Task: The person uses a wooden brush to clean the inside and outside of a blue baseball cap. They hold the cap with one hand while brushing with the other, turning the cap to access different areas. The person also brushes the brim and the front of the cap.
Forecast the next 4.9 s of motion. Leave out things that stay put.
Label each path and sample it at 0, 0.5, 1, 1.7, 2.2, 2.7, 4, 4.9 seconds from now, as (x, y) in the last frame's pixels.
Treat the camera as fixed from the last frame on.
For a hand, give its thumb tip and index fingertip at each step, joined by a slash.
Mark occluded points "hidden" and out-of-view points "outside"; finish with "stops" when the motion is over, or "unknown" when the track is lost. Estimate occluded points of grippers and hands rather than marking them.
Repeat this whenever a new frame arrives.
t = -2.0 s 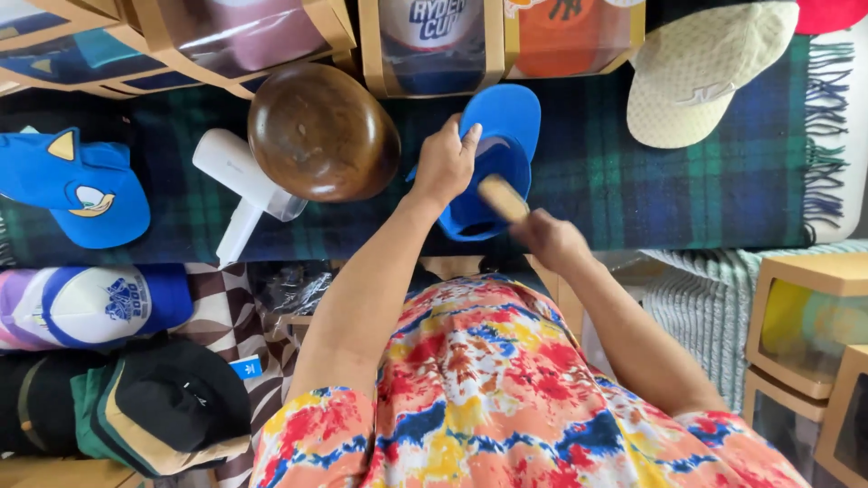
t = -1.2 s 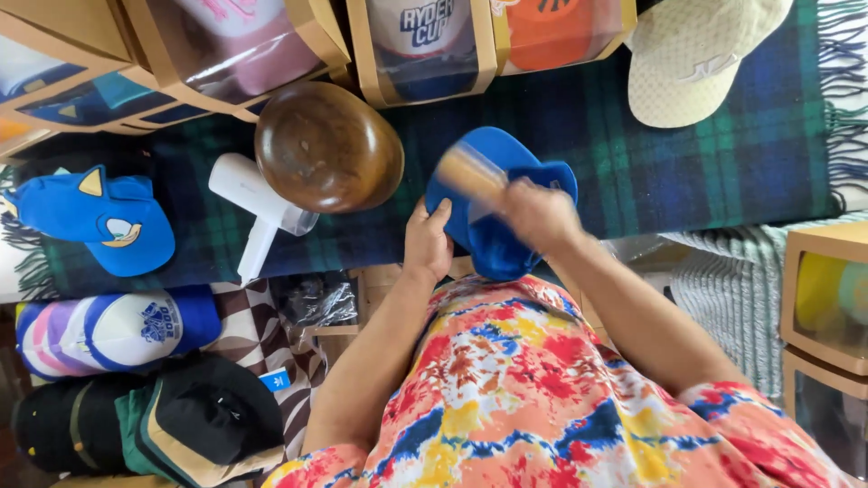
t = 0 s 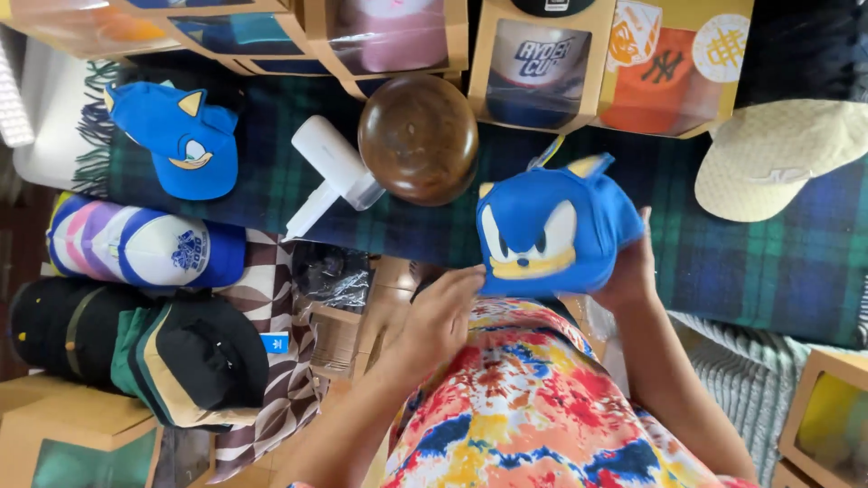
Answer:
blue Sonic baseball cap with round tag: (556, 230) (434, 198) (425, 155) (522, 204) (511, 203) (513, 205) (516, 187) (518, 188)
wooden bristle brush: (582, 225) (613, 210) (613, 210) (613, 210) (613, 210) hidden (617, 216) (584, 137)
left hand: (477, 292)/(491, 282) (360, 188)/(367, 168) (357, 105)/(367, 102) (456, 188)/(450, 176) (445, 207)/(443, 193) (470, 136)/(482, 132) (502, 148)/(481, 121) (518, 225)/(524, 222)
right hand: (638, 209)/(597, 226) (472, 150)/(461, 108) (461, 120)/(468, 103) (592, 193)/(579, 189) (570, 220)/(569, 212) (564, 143)/(560, 133) (613, 242)/(634, 232) (602, 177)/(607, 146)

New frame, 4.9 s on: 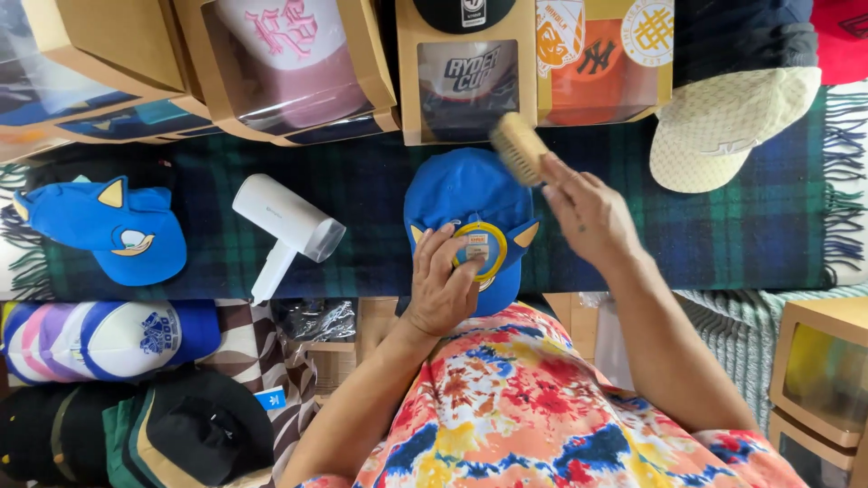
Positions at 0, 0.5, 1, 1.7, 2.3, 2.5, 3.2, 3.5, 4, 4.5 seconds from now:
wooden bristle brush: (526, 155) (547, 195) (554, 184) (539, 204) (554, 209) (555, 187) (557, 195) (468, 210) (504, 197) (528, 165)
left hand: (477, 263)/(482, 259) (491, 276)/(476, 255) (494, 275)/(477, 254) (492, 273)/(476, 254) (494, 275)/(478, 255) (495, 274)/(479, 253) (490, 278)/(473, 254) (514, 264)/(485, 213) (470, 215)/(476, 170) (495, 178)/(509, 146)
right hand: (552, 194)/(550, 163) (560, 214)/(557, 199) (561, 224)/(566, 199) (549, 218)/(545, 208) (566, 245)/(568, 234) (565, 220)/(571, 215) (568, 209)/(566, 219) (491, 267)/(498, 238) (512, 150)/(494, 147) (552, 202)/(541, 190)

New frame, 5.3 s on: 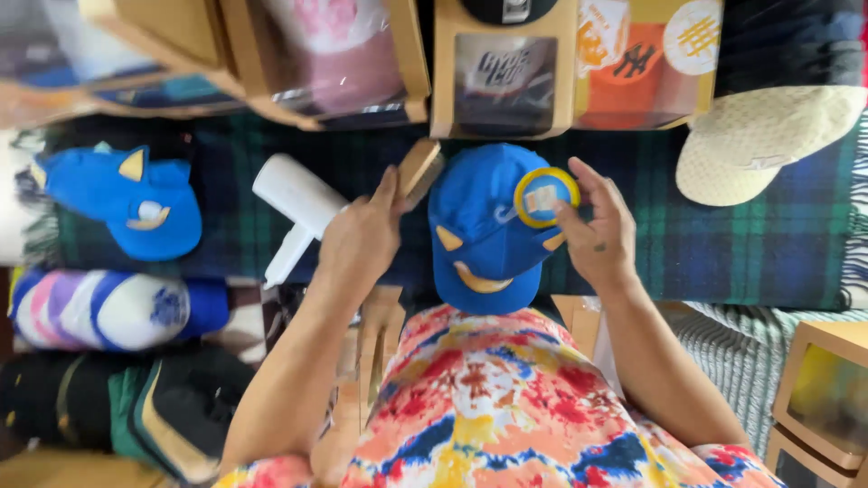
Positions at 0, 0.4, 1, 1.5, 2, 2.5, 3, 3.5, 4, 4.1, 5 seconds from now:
blue Sonic baseball cap with round tag: (491, 228) (492, 231) (495, 228) (492, 228) (487, 228) (494, 233) (493, 239) (500, 240) (506, 246) (506, 246) (513, 244)
wooden bristle brush: (414, 179) (406, 214) (423, 213) (461, 246) (435, 229) (417, 226) (415, 198) (414, 199) (482, 206) (485, 204) (549, 166)
left hand: (407, 209)/(402, 175) (404, 239)/(394, 208) (415, 256)/(401, 218) (434, 289)/(430, 254) (430, 270)/(420, 237) (419, 260)/(408, 234) (415, 221)/(404, 195) (429, 222)/(433, 240) (464, 231)/(444, 210) (467, 232)/(450, 208) (515, 173)/(498, 184)
right hand: (560, 211)/(575, 177) (528, 276)/(536, 272) (454, 265)/(438, 240) (476, 277)/(466, 279) (476, 279)/(464, 280) (478, 280)/(465, 276) (483, 284)/(468, 278) (590, 211)/(583, 185) (585, 228)/(591, 191) (562, 221)/(581, 174) (518, 296)/(513, 286)

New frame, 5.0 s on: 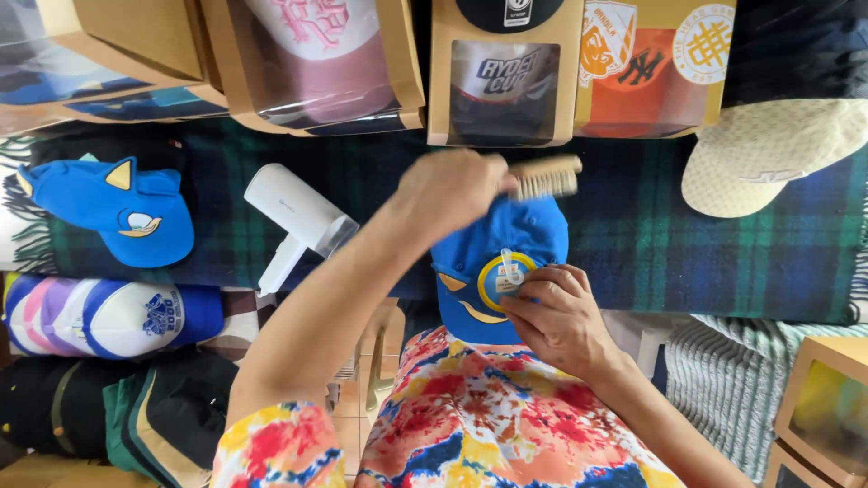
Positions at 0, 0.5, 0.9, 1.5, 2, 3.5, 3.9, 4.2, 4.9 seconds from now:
wooden bristle brush: (538, 178) (513, 218) (511, 169) (506, 164) (473, 179) (441, 189) (444, 221) (411, 247) (454, 269)
left hand: (502, 185)/(486, 194) (485, 219)/(471, 204) (482, 186)/(463, 188) (484, 169)/(464, 183) (446, 212)/(442, 183) (423, 220)/(418, 196) (425, 270)/(413, 235) (406, 296)/(397, 264) (436, 320)/(423, 283)
right hand: (505, 311)/(500, 302) (504, 311)/(501, 302) (506, 311)/(502, 303) (505, 312)/(502, 304) (504, 311)/(501, 302) (504, 311)/(501, 303) (507, 309)/(504, 303) (504, 310)/(503, 304) (483, 308)/(467, 308)

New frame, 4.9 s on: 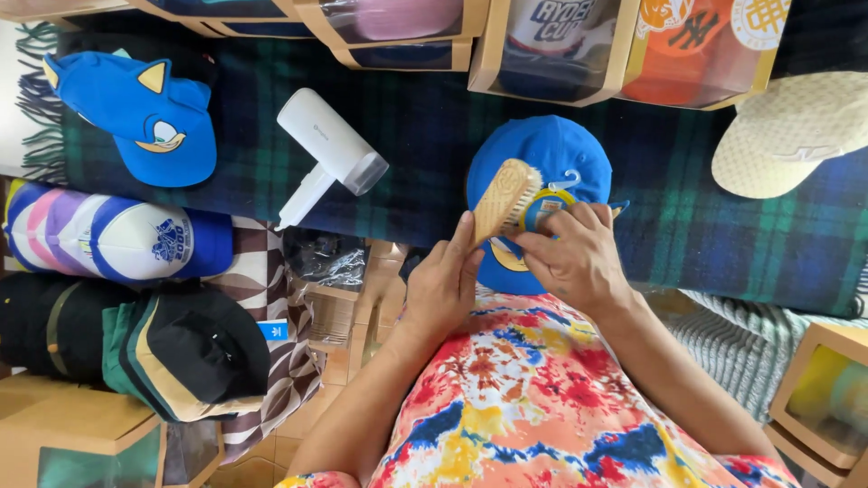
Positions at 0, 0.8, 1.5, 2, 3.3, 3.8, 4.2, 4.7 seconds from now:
blue Sonic baseball cap with round tag: (537, 201) (549, 201) (562, 186) (554, 186) (575, 188) (574, 190) (571, 190) (566, 194)
wooden bristle brush: (502, 205) (505, 136) (435, 173) (627, 202) (609, 158) (600, 203) (598, 205) (601, 216)
left hand: (476, 255)/(469, 215) (480, 180)/(476, 143) (416, 181)/(402, 187) (579, 263)/(589, 214) (595, 250)/(580, 218) (589, 234)/(602, 235) (584, 239)/(595, 236) (586, 241)/(592, 235)
right hand: (526, 246)/(512, 243) (535, 245)/(515, 235) (559, 226)/(543, 215) (565, 247)/(564, 221) (622, 188)/(615, 172) (625, 249)/(641, 213) (617, 253)/(637, 221) (626, 268)/(632, 238)

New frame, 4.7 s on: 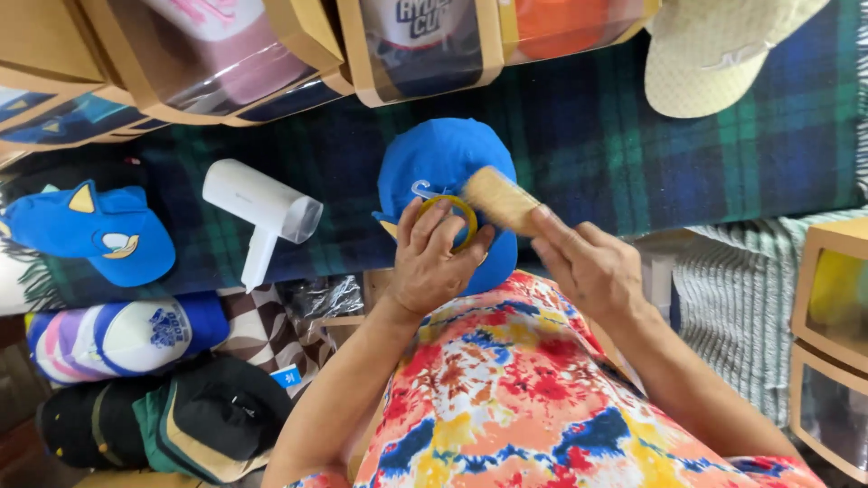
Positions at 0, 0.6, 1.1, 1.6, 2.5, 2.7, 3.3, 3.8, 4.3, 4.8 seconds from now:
blue Sonic baseball cap with round tag: (448, 202) (447, 198) (449, 196) (436, 192) (436, 198) (436, 205) (437, 216) (435, 206) (434, 199) (440, 205)
wooden bristle brush: (507, 205) (513, 211) (542, 198) (528, 160) (494, 175) (504, 119) (428, 136) (524, 142) (501, 120) (576, 134)
left hand: (487, 240)/(492, 232) (482, 238)/(492, 232) (482, 240)/(494, 231) (477, 240)/(489, 229) (475, 236)/(492, 228) (477, 239)/(489, 233) (479, 242)/(488, 234) (477, 238)/(487, 232) (483, 234)/(493, 228) (521, 170)/(508, 166)
right hand: (547, 249)/(542, 218) (559, 251)/(558, 219) (544, 231)/(547, 209) (548, 190)/(551, 170) (535, 209)/(532, 175) (531, 154)/(530, 131) (467, 143)/(456, 123) (539, 119)/(542, 117) (543, 183)/(545, 147) (578, 179)/(562, 209)

